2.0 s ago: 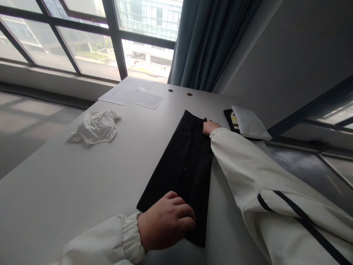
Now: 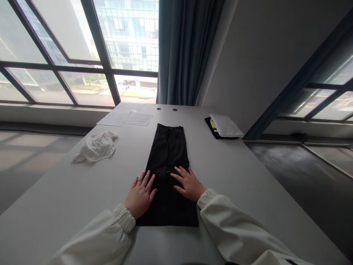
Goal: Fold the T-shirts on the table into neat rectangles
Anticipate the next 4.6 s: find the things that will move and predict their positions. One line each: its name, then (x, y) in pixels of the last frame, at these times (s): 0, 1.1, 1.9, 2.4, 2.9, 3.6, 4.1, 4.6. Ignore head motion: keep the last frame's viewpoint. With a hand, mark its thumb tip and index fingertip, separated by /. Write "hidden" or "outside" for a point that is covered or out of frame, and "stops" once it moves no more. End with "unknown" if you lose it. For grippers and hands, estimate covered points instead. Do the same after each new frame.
black garment: (168, 171) (164, 178) (163, 178) (162, 178) (161, 178) (162, 176) (161, 177) (161, 173)
left hand: (154, 189)/(155, 175) (164, 136)/(162, 133) (164, 134)/(162, 131) (160, 134)/(158, 130) (162, 134)/(158, 131) (133, 147)/(130, 140) (145, 147)/(145, 141) (151, 142)/(150, 136)
right hand: (175, 188)/(171, 175) (175, 190)/(171, 188) (174, 193)/(173, 194) (173, 194)/(171, 196) (171, 195)/(165, 180) (170, 194)/(165, 178) (172, 189)/(168, 172) (176, 181)/(174, 167)

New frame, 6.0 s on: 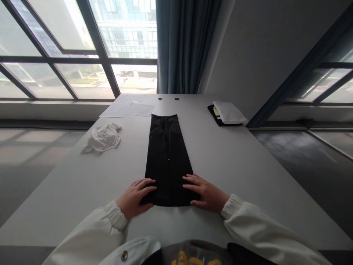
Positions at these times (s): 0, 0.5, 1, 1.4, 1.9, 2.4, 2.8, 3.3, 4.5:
black garment: (168, 159) (168, 160) (168, 158) (169, 160) (169, 153) (168, 155) (167, 159) (165, 162) (168, 149)
left hand: (150, 203)/(157, 189) (143, 194)/(148, 194) (146, 184)/(147, 184) (145, 181)/(141, 184) (151, 154)/(147, 155) (152, 174)/(153, 162) (145, 197)/(151, 174) (150, 178)/(150, 170) (154, 148)/(156, 146)
right hand: (192, 205)/(182, 187) (200, 200)/(191, 195) (195, 192)/(191, 194) (197, 186)/(197, 191) (188, 152)/(191, 157) (184, 163)/(182, 150) (183, 167)/(177, 160) (182, 165)/(180, 154) (183, 150)/(181, 149)

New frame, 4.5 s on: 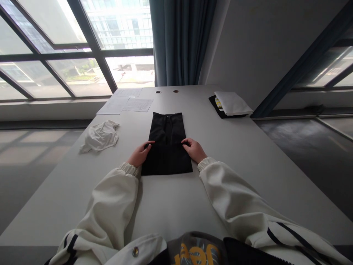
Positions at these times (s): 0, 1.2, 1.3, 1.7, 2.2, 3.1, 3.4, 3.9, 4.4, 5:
black garment: (167, 144) (168, 165) (168, 165) (167, 165) (168, 158) (169, 154) (169, 156) (169, 157) (169, 156) (169, 160)
left hand: (152, 144)/(155, 142) (170, 210)/(175, 197) (176, 218)/(181, 207) (169, 216)/(173, 215) (174, 208)/(173, 195) (163, 192)/(173, 188) (141, 195)/(153, 185) (142, 189)/(150, 184) (143, 187)/(150, 182) (149, 171)/(150, 170)
right hand: (183, 145)/(181, 144) (184, 194)/(175, 183) (185, 192)/(176, 180) (185, 221)/(175, 199) (195, 199)/(183, 193) (196, 194)/(191, 196) (201, 190)/(189, 190) (193, 189)/(183, 189) (190, 189)/(179, 189) (190, 164)/(185, 161)

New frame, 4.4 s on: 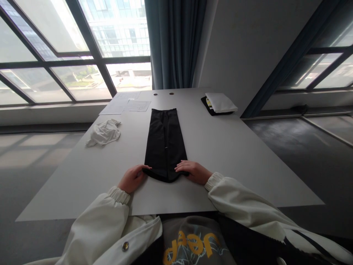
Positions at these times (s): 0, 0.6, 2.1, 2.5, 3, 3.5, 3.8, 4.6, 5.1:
black garment: (165, 146) (165, 148) (165, 152) (165, 151) (165, 153) (166, 152) stops
left hand: (144, 172)/(150, 169) (149, 156)/(150, 157) (152, 187)/(153, 162) (151, 185)/(154, 180) (151, 175)/(153, 161) (150, 168)/(152, 158) (149, 164)/(147, 157) (161, 155)/(162, 153) (163, 155)/(166, 154)
right hand: (184, 173)/(175, 173) (183, 150)/(179, 149) (186, 180)/(179, 172) (189, 178)/(181, 172) (187, 173)/(180, 157) (187, 163)/(178, 150) (184, 159)/(179, 150) (174, 155)/(171, 152) (174, 155)/(171, 155)

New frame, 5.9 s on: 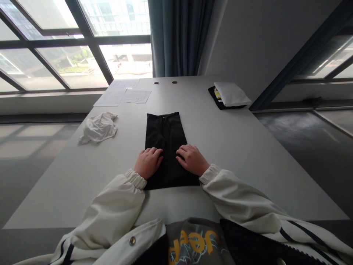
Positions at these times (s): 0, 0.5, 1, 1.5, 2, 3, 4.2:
left hand: (161, 156)/(163, 151) (165, 164)/(167, 155) (169, 172)/(168, 158) (165, 179)/(160, 163) (162, 182)/(158, 166) (171, 182)/(173, 165) (184, 195)/(180, 188)
right hand: (177, 157)/(176, 154) (179, 160)/(180, 159) (175, 169)/(173, 157) (171, 183)/(172, 164) (177, 181)/(174, 165) (183, 182)/(180, 179) (198, 182)/(196, 167)

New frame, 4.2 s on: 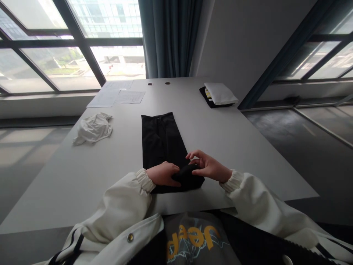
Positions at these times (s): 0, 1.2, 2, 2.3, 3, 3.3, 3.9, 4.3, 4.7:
left hand: (181, 187)/(177, 181) (176, 188)/(180, 185) (174, 188)/(178, 184) (170, 181)/(172, 174) (166, 185)/(167, 181) (160, 174)/(163, 173) (166, 171)/(170, 169) (166, 173)/(168, 171) (165, 168)/(166, 165)
right hand: (192, 174)/(191, 160) (196, 179)/(188, 169) (196, 173)/(193, 167) (197, 171)/(195, 166) (196, 180)/(191, 177) (195, 181)/(191, 179) (196, 176)/(192, 175) (196, 176)/(192, 175) (196, 173)/(193, 171)

